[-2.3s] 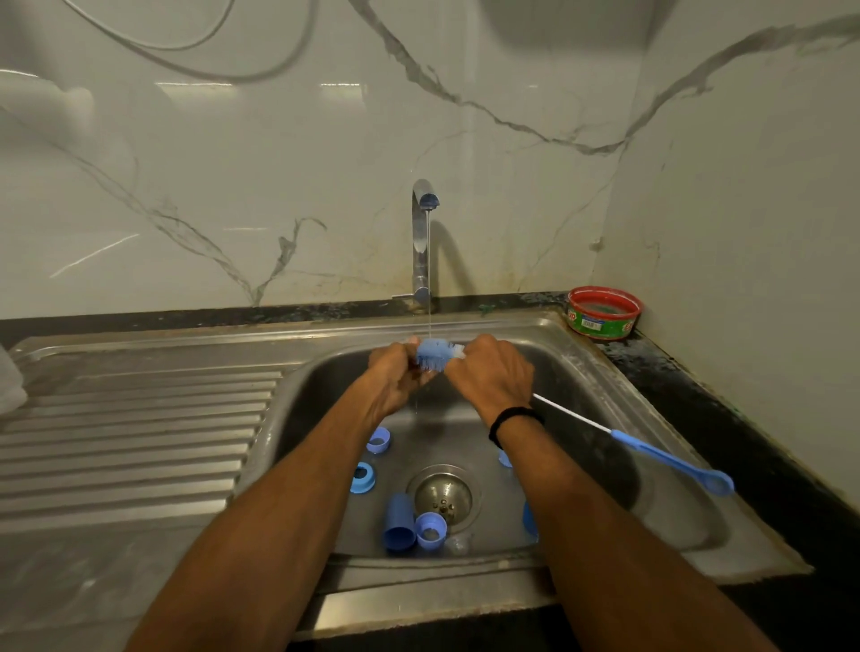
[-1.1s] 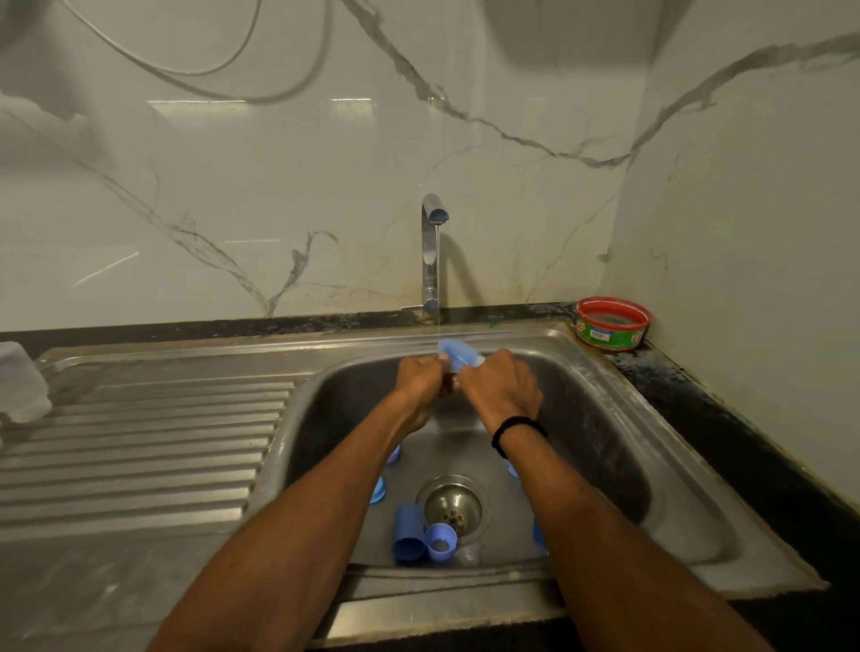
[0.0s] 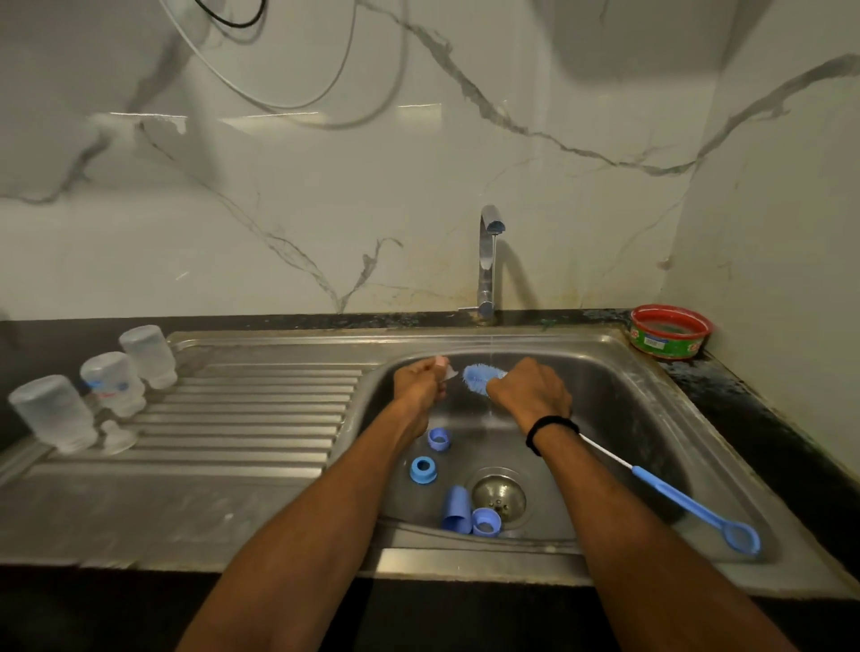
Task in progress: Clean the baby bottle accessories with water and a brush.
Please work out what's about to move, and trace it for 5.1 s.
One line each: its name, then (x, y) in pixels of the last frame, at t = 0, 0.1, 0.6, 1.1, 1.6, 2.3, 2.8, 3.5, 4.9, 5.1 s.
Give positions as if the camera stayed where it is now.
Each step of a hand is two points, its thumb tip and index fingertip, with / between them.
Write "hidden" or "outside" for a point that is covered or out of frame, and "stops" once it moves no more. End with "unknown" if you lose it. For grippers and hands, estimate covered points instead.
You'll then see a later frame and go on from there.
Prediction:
blue bottle brush: (484, 379) (480, 374) (404, 358) (284, 359) (243, 372) (290, 362) (459, 383) (506, 412) (499, 370) (494, 367)
clear bottle nipple: (449, 372) (445, 378) (348, 370) (157, 400) (153, 417) stops
left hand: (443, 362)/(448, 368) (440, 368)/(443, 373) (342, 356)/(333, 369) (148, 392)/(135, 390) (155, 406)/(135, 385) (207, 374)/(197, 367) (409, 420)/(396, 407) (495, 526)/(504, 505) (477, 355)/(482, 370) (475, 353)/(483, 369)
right hand: (491, 381)/(513, 383) (482, 375)/(511, 381) (416, 366)/(441, 375) (295, 368)/(324, 375) (261, 375)/(282, 386) (320, 369)/(334, 382) (476, 391)/(496, 382) (514, 417)/(536, 413) (512, 386)/(517, 386) (519, 383)/(519, 381)

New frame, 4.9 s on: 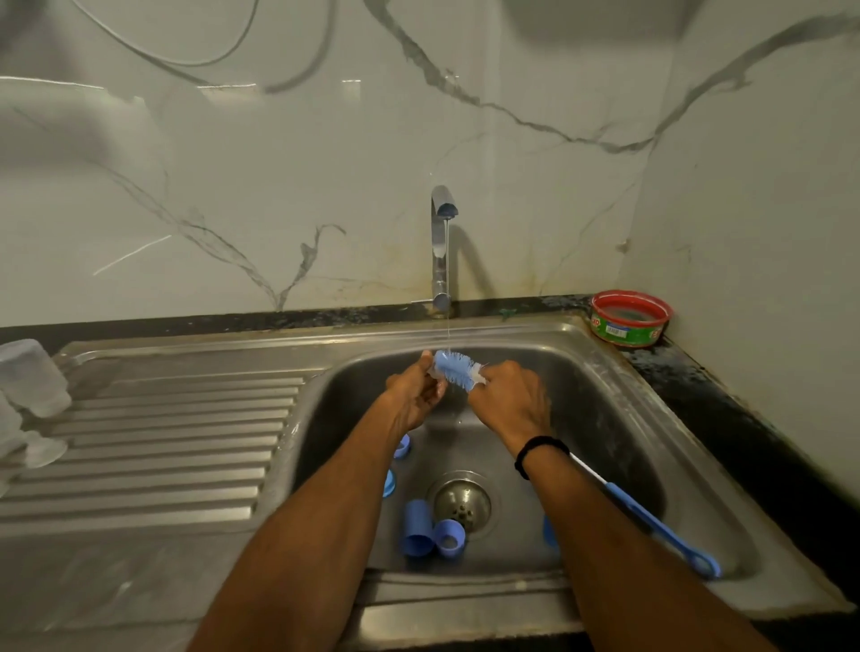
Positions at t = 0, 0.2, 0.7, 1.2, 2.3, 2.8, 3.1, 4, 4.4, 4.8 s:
blue bottle brush: (458, 370) (453, 367) (455, 360) (461, 365) (464, 370) (466, 362) (464, 367) (469, 369) (492, 345) (471, 346)
clear bottle nipple: (433, 376) (433, 376) (434, 365) hidden hidden hidden hidden (431, 359) (438, 359) (445, 359)
left hand: (434, 352)/(440, 367) (431, 351)/(441, 366) (437, 348)/(444, 357) (437, 344)/(451, 354) (447, 363)/(453, 361) (446, 345)/(452, 354) (438, 347)/(451, 354) (423, 350)/(432, 349) (477, 355)/(486, 364) (469, 358)/(472, 360)
right hand: (473, 387)/(478, 386) (480, 383)/(480, 380) (481, 373)/(484, 371) (476, 379)/(483, 377) (487, 368)/(498, 374) (483, 368)/(494, 376) (489, 373)/(496, 385) (499, 362)/(504, 375) (491, 351)/(508, 367) (477, 348)/(489, 358)

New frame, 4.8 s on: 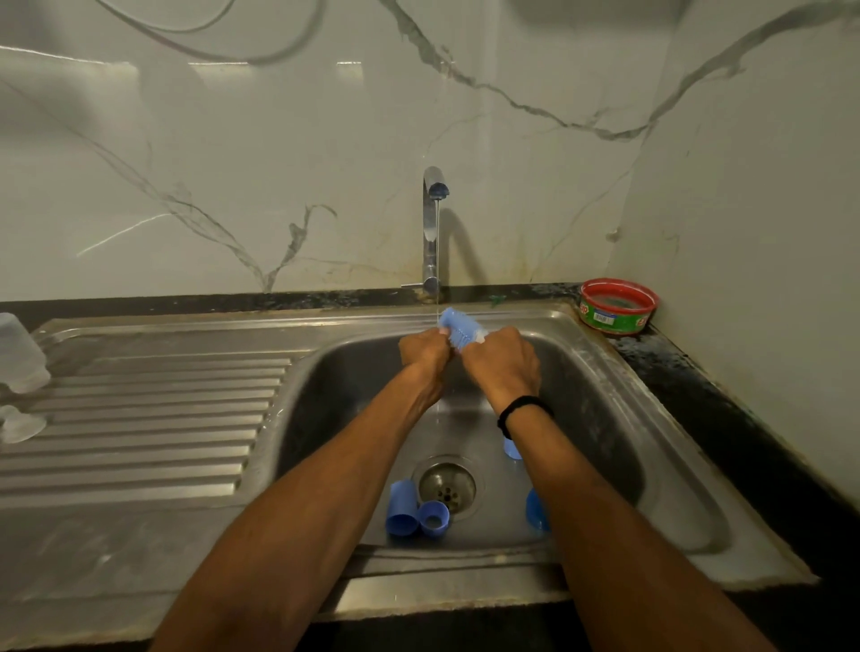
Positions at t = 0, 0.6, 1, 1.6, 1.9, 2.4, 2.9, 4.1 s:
blue bottle brush: (462, 328) (474, 334) (465, 330) (445, 343) (445, 345) (467, 348) (494, 332) (481, 343)
clear bottle nipple: (436, 341) (446, 341) (432, 340) (413, 339) (419, 339) (429, 338) (440, 337) (406, 360)
left hand: (460, 341)/(463, 344) (444, 334)/(450, 337) (446, 333)/(448, 335) (402, 331)/(407, 338) (430, 321)/(430, 336) (442, 330)/(445, 341) (432, 346)/(445, 345) (405, 342)/(400, 341)
right hand: (468, 329)/(480, 340) (478, 346)/(494, 351) (463, 347)/(478, 347) (456, 356)/(472, 355) (456, 358)/(471, 354) (492, 346)/(490, 362) (515, 338)/(509, 352) (502, 342)/(501, 360)

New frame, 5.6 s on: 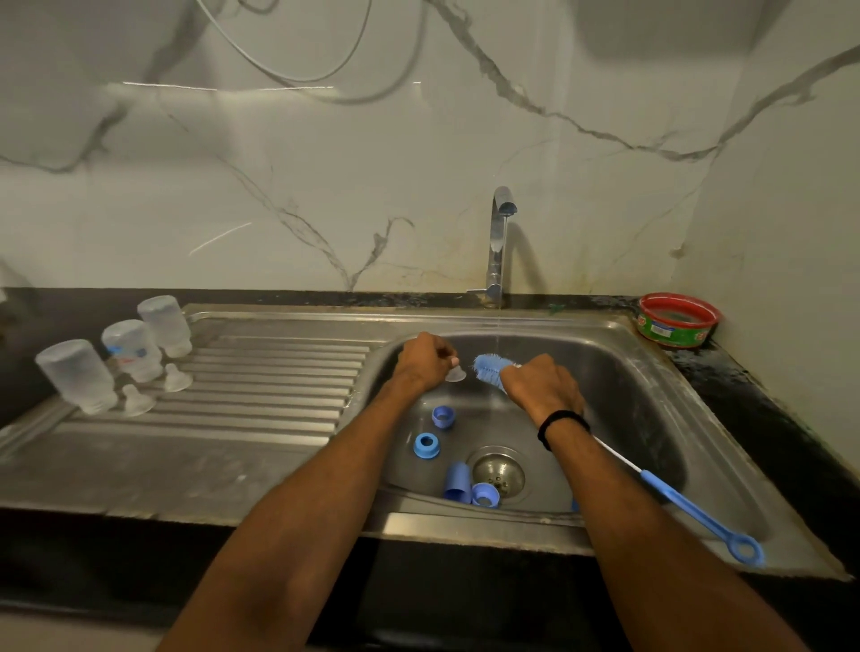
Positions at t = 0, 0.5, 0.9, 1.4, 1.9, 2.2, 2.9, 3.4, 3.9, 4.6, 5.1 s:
blue bottle brush: (493, 370) (427, 344) (291, 322) (235, 326) (234, 334) (235, 331) (379, 342) (486, 380) (482, 389) (521, 359) (500, 356)
clear bottle nipple: (456, 372) (410, 354) (261, 342) (197, 358) stops
light blue bottle screw ring: (426, 445) (426, 445) (426, 445) (426, 445) (426, 445) (426, 445) (426, 445) (426, 445) (427, 450) (492, 360) (488, 342)
left hand: (453, 362)/(451, 358) (398, 342)/(396, 339) (249, 333)/(236, 326) (185, 349)/(167, 321) (196, 346)/(180, 324) (189, 336)/(178, 321) (338, 360)/(325, 360) (438, 417)/(420, 397) (431, 460)/(428, 435) (479, 359)/(492, 366) (478, 338)/(491, 348)
right hand: (509, 370)/(524, 376) (432, 350)/(457, 355) (310, 341)/(321, 338) (244, 337)/(265, 335) (241, 346)/(255, 345) (250, 347)/(262, 346) (389, 354)/(411, 348) (500, 399)/(513, 392) (498, 406)/(509, 394) (531, 379)/(541, 374) (514, 378)/(518, 374)

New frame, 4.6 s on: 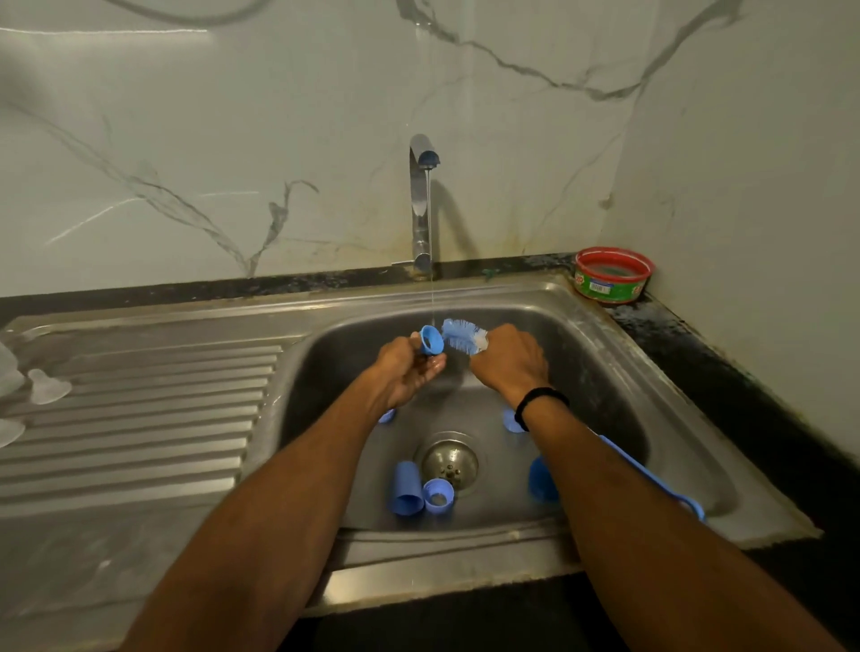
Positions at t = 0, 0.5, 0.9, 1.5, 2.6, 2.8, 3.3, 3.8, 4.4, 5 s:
blue bottle brush: (464, 336) (440, 336) (453, 328) (449, 321) (440, 316) (441, 317) (443, 319) (426, 319) (445, 304) (437, 310)
light blue bottle screw ring: (431, 340) (425, 321) (442, 326) (441, 317) (434, 312) (435, 313) (445, 322) (410, 311) (423, 315) (417, 313)
left hand: (417, 340)/(433, 346) (414, 317)/(429, 326) (428, 323)/(449, 328) (437, 301)/(446, 321) (440, 304)/(445, 322) (443, 305)/(448, 323) (435, 304)/(439, 321) (390, 297)/(390, 320) (433, 322)/(423, 310) (433, 316)/(429, 312)
right hand: (477, 358)/(487, 350) (458, 359)/(462, 353) (465, 342)/(470, 343) (456, 335)/(463, 336) (450, 329)/(457, 332) (452, 326)/(461, 334) (449, 328)/(462, 329) (439, 333)/(452, 331) (456, 325)/(463, 324) (449, 328)/(467, 325)

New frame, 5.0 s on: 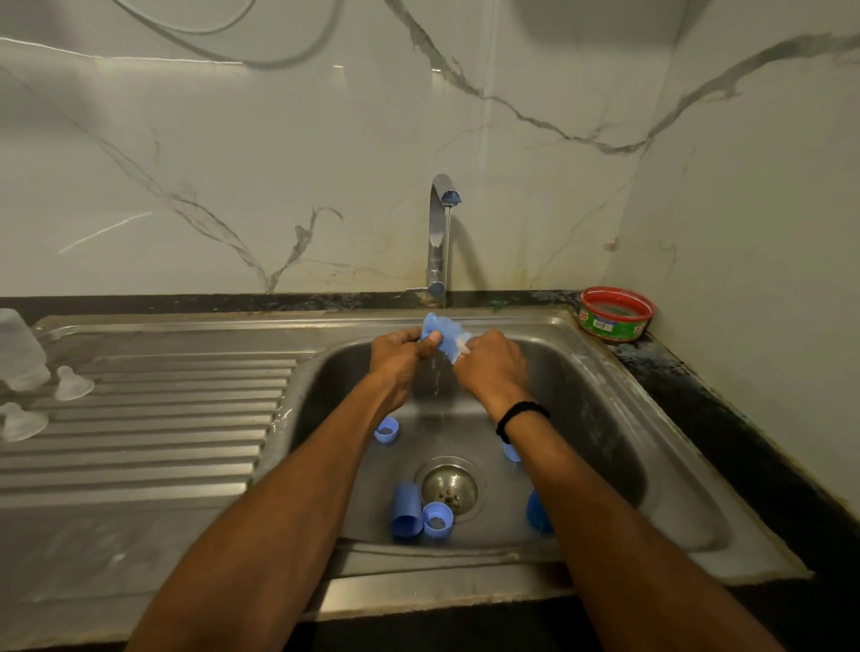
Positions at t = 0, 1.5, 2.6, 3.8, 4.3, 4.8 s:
blue bottle brush: (447, 336) (457, 354) (452, 355) (383, 352) (385, 356) (360, 354)
light blue bottle screw ring: (429, 337) (462, 354) (406, 347) (334, 390) (356, 396) (297, 376)
left hand: (443, 342)/(439, 337) (453, 335)/(450, 355) (403, 330)/(401, 348) (343, 398)/(331, 377) (362, 413)/(346, 365) (296, 376)/(279, 358)
right hand: (458, 354)/(475, 352) (454, 364)/(472, 356) (459, 368)/(482, 362) (402, 375)/(415, 373) (404, 382)/(415, 376) (380, 373)/(383, 384)

